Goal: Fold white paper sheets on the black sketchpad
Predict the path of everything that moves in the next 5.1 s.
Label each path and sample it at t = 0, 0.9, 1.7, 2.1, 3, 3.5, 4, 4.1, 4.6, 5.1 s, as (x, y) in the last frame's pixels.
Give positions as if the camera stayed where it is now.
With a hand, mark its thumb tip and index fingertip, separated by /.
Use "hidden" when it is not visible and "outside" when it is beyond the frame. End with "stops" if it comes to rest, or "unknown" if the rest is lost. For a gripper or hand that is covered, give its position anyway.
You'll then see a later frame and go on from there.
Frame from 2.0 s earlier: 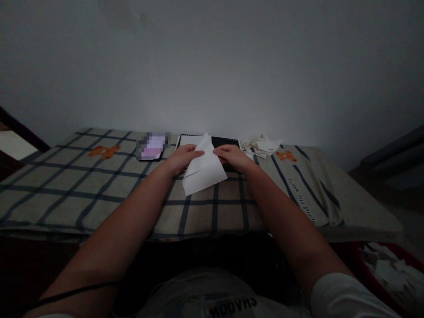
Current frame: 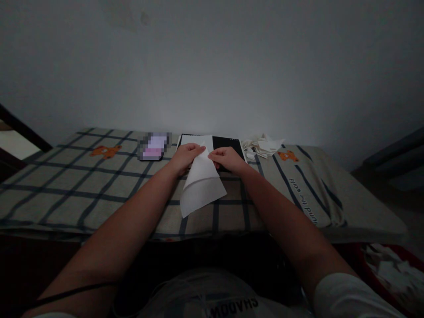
folded white paper sheet: (202, 183) (203, 184) (205, 184) (201, 180) (202, 177) (205, 173) (206, 170) (206, 170) (207, 166) (206, 165)
right hand: (208, 157)/(210, 162) (208, 159)/(210, 162) (209, 158)/(210, 161) (209, 157)/(210, 161) (210, 158)/(212, 163) (213, 155)/(214, 161) (214, 152)/(215, 157) stops

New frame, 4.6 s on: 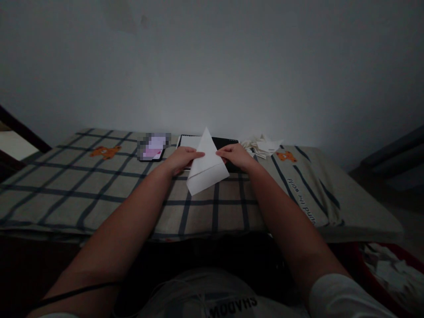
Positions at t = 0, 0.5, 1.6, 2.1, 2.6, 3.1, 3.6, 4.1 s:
folded white paper sheet: (207, 166) (206, 165) (211, 157) (214, 152) (215, 153) (207, 166) (204, 169) (206, 178)
right hand: (216, 154)/(215, 156) (216, 154)/(215, 157) (222, 148)/(222, 151) (226, 145)/(225, 147) (228, 144)/(228, 147) (218, 153)/(219, 155) (214, 156)/(216, 158) (212, 153)/(214, 156)

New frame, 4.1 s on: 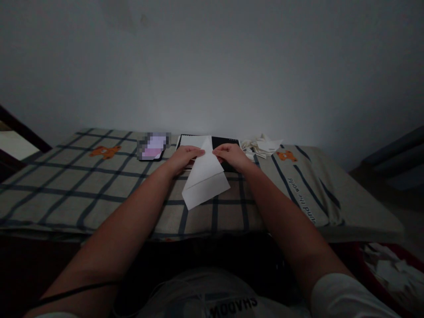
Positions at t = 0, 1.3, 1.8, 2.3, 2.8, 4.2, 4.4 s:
folded white paper sheet: (205, 178) (207, 183) (207, 183) (207, 182) (209, 183) (207, 166) (207, 161)
left hand: (206, 154)/(203, 156) (205, 148)/(202, 149) (205, 145)/(202, 148) (204, 144)/(202, 146) (200, 139)/(201, 145) (204, 148)/(200, 153) (204, 150)/(199, 154)

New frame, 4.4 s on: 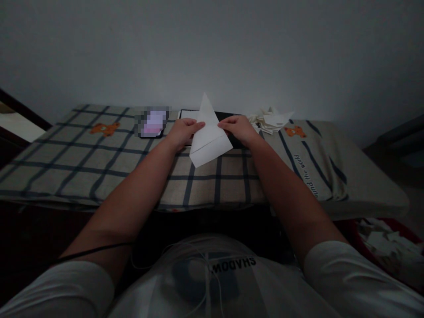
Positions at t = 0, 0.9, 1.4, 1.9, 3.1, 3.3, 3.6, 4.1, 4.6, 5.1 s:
folded white paper sheet: (209, 138) (208, 133) (211, 128) (214, 126) (210, 126) (208, 129) (211, 139) (211, 142) (209, 144) (204, 148)
left hand: (205, 125)/(199, 130) (201, 124)/(197, 128) (200, 122)/(199, 126) (201, 128)/(202, 131) (196, 123)/(198, 126) (196, 124)/(198, 127) (204, 127)/(205, 132) (207, 130)/(207, 134) stops
right hand: (217, 125)/(218, 127) (218, 126)/(220, 126) (222, 124)/(223, 125) (226, 121)/(226, 122) (221, 125)/(222, 125) (222, 125)/(222, 124) (213, 122)/(210, 120) (211, 125)/(208, 126) (219, 122)/(217, 123) (216, 124)/(216, 125)

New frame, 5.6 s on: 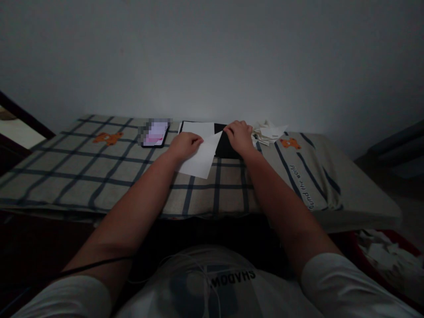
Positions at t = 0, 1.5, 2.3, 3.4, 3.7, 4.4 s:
folded white paper sheet: (203, 156) (206, 156) (208, 140) (211, 125) (212, 120) (213, 133)
left hand: (202, 141)/(203, 145) (205, 141)/(203, 147) (198, 131)/(198, 135) (189, 133)/(197, 127) (198, 127)/(191, 134) (198, 128)/(193, 133)
right hand: (227, 128)/(225, 132) (223, 128)/(222, 135) (219, 134)/(218, 137) (225, 126)/(223, 127) (225, 121)/(229, 131) (223, 129)/(223, 130)

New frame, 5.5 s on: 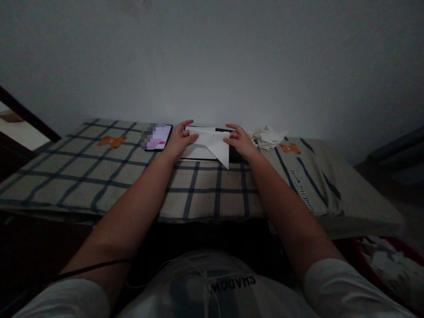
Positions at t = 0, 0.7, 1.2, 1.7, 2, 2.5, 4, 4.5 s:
folded white paper sheet: (214, 143) (214, 144) (214, 145) (214, 145) (214, 144) (214, 145) (210, 154) (208, 154)
left hand: (198, 136)/(193, 122) (201, 134)/(201, 134) (199, 129)/(198, 134) (199, 135)/(200, 134) (193, 129)/(198, 132) (200, 134)/(199, 137) (209, 145)/(204, 147) (208, 144)/(205, 148)
right hand: (223, 140)/(225, 127) (221, 135)/(226, 140) (222, 135)/(228, 140) (222, 136)/(226, 140) (224, 135)/(226, 141) (223, 135)/(225, 140) (215, 139)/(217, 144) (215, 141)/(217, 146)

